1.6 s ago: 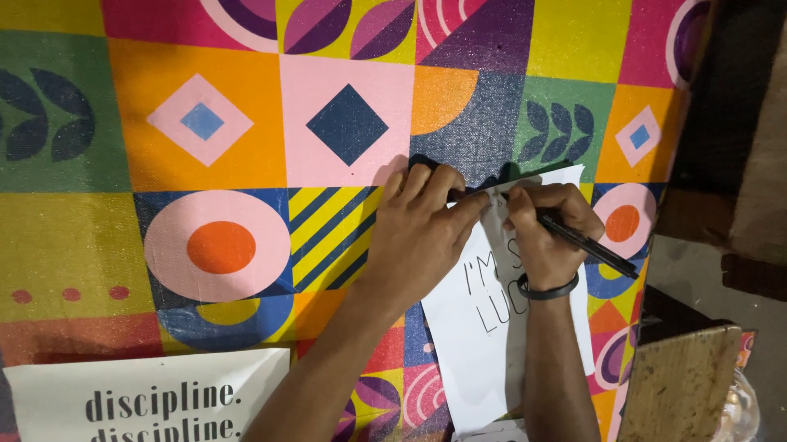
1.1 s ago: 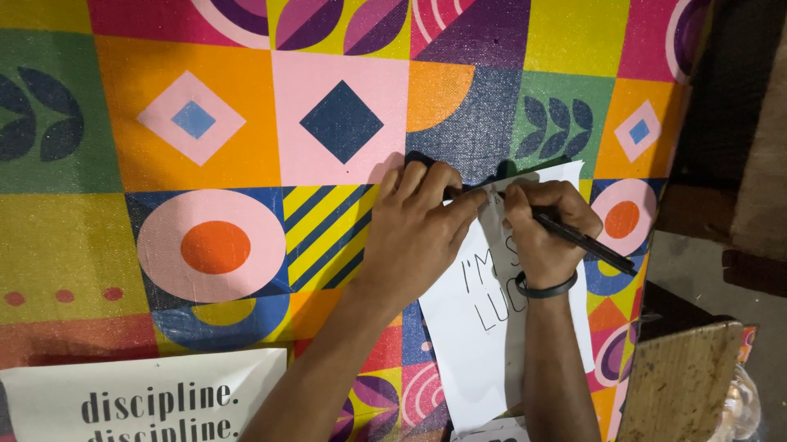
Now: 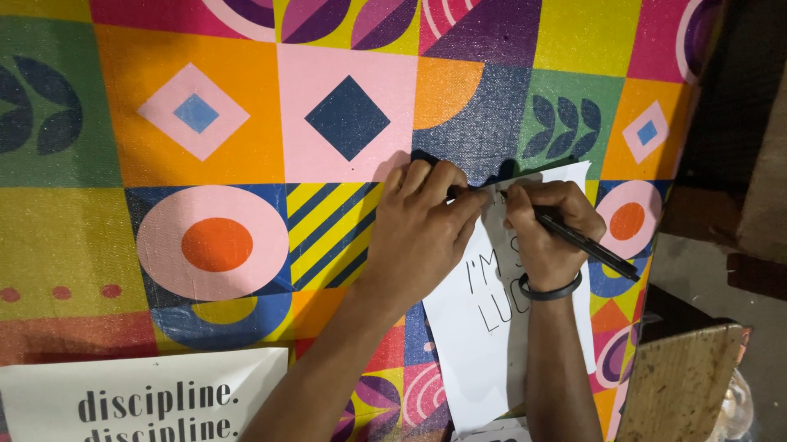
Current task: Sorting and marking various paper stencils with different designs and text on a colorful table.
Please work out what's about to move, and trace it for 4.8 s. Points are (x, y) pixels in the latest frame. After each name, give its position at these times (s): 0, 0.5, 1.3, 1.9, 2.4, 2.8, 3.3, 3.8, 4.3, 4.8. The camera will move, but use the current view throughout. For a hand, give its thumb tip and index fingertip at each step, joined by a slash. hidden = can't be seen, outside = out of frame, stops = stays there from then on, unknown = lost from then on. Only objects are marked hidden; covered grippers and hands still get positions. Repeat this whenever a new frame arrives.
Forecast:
black pen: (577, 238) (576, 239) (618, 235) outside outside outside outside outside outside outside
"I'm so lucky" sheet: (509, 298) (508, 299) (508, 299) (508, 301) (508, 276) stops
left hand: (481, 206)/(486, 195) (479, 209)/(486, 196) (475, 224)/(465, 197) (484, 217)/(462, 206) outside outside outside outside outside outside
right hand: (515, 182)/(521, 203) (514, 185)/(520, 208) (593, 178)/(578, 201) outside/(563, 439) outside outside outside outside outside outside

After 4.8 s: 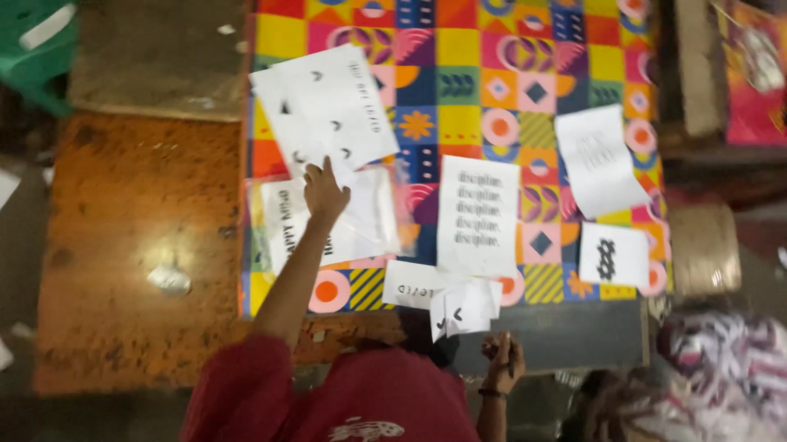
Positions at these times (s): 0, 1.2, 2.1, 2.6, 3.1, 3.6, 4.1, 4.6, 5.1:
black pen: (510, 356) (617, 239) (532, 177) stops
"discipline" sheet: (478, 215) (521, 213) (511, 204) (508, 197) stops
left hand: (350, 190)/(331, 158) (499, 178)/(481, 150) (485, 178)/(487, 167) (482, 177)/(488, 164) (480, 171)/(484, 162) stops
right hand: (508, 334)/(497, 339) (606, 211)/(595, 209) (507, 162)/(510, 169) stops

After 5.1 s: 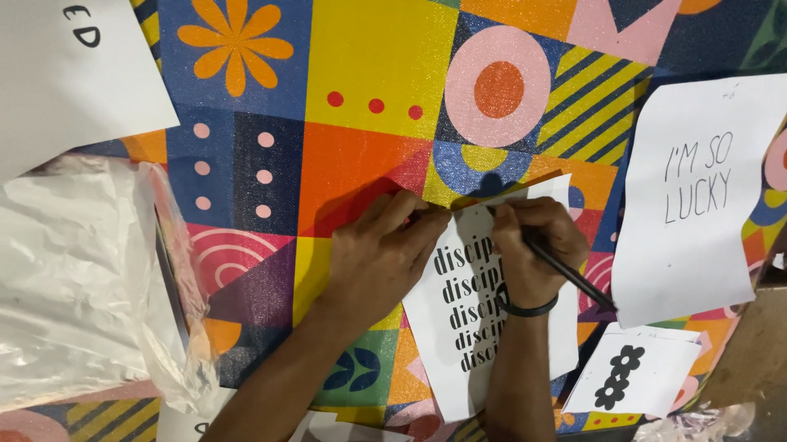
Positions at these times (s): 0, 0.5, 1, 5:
black pen: (557, 263) (603, 260) outside hidden
"discipline" sheet: (488, 298) (502, 326) (500, 308) (527, 289)
left hand: (439, 224)/(444, 216) (446, 224)/(444, 228) (437, 201)/(432, 193) outside
right hand: (506, 200)/(510, 221) (630, 225)/(569, 193) outside outside

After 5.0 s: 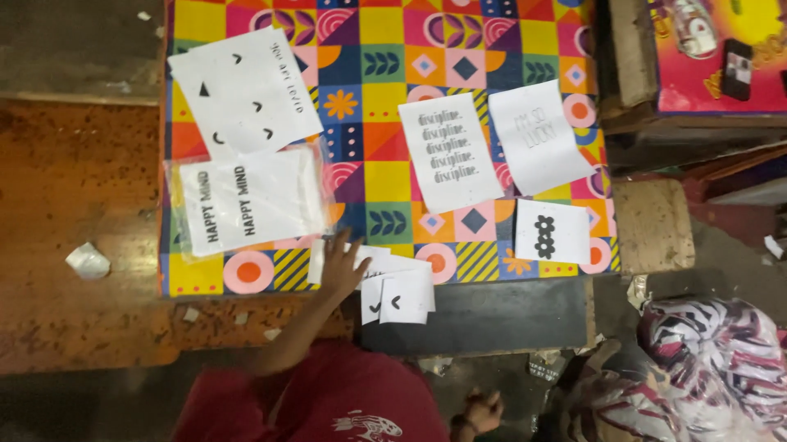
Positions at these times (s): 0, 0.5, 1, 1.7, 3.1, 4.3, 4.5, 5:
black pen: hidden (440, 294) (438, 321) (458, 320) (459, 272) (473, 319) (472, 314) (447, 358)
"you are loved" paper strip: (366, 264) (366, 264) (366, 264) (383, 269) (360, 233) stops
small card with one chevron: (405, 298) (404, 296) (416, 312) (428, 324) (437, 261) (434, 306) (435, 310) (444, 325)
small card with two chevrons: (371, 302) (371, 299) (383, 300) (395, 327) (404, 262) (392, 303) (390, 317) (414, 335)
left hand: (373, 257)/(365, 236) (373, 282)/(358, 275) (375, 291)/(371, 285) (414, 274)/(408, 241) (425, 249)/(417, 238) (415, 265)/(423, 267) (415, 289)/(409, 288) (416, 309)/(409, 307)
right hand: (498, 387)/(489, 392) (420, 276)/(439, 282) (431, 307)/(446, 318) (443, 310)/(461, 315) (449, 269)/(464, 267) (453, 311)/(467, 317) (452, 304)/(465, 312) (446, 345)/(459, 360)

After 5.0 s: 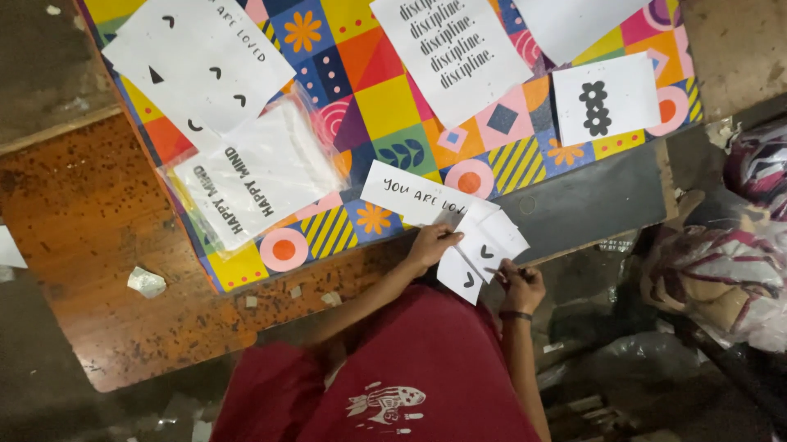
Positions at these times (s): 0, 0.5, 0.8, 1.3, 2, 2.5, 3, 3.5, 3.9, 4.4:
black pen: (509, 274) (489, 250) (482, 232) (480, 233) (480, 233) (488, 242) (465, 229) (460, 230) (459, 231) (487, 232)
small card with one chevron: (498, 243) (462, 230) (452, 219) (448, 222) (448, 225) (466, 227) (435, 225) (439, 226) (436, 224) (360, 259)
small card with two chevrons: (469, 260) (409, 202) (408, 200) (408, 198) (409, 199) (405, 205) (412, 214) (412, 215) (413, 214) (327, 252)
left hand: (464, 235)/(456, 233) (398, 192)/(388, 195) (398, 192)/(385, 191) (398, 196)/(384, 182) (394, 194)/(387, 181) (397, 183)/(408, 177) (441, 197)/(440, 192) (443, 197)/(445, 197) (447, 196)/(447, 194) (349, 239)/(351, 229)
right hand: (505, 261)/(523, 273) (480, 239)/(494, 244) (465, 224)/(481, 230) (463, 226)/(477, 230) (463, 226)/(477, 231) (479, 233)/(493, 237) (450, 224)/(463, 228) (449, 223)/(458, 227) (451, 222)/(457, 227) (473, 220)/(486, 228)

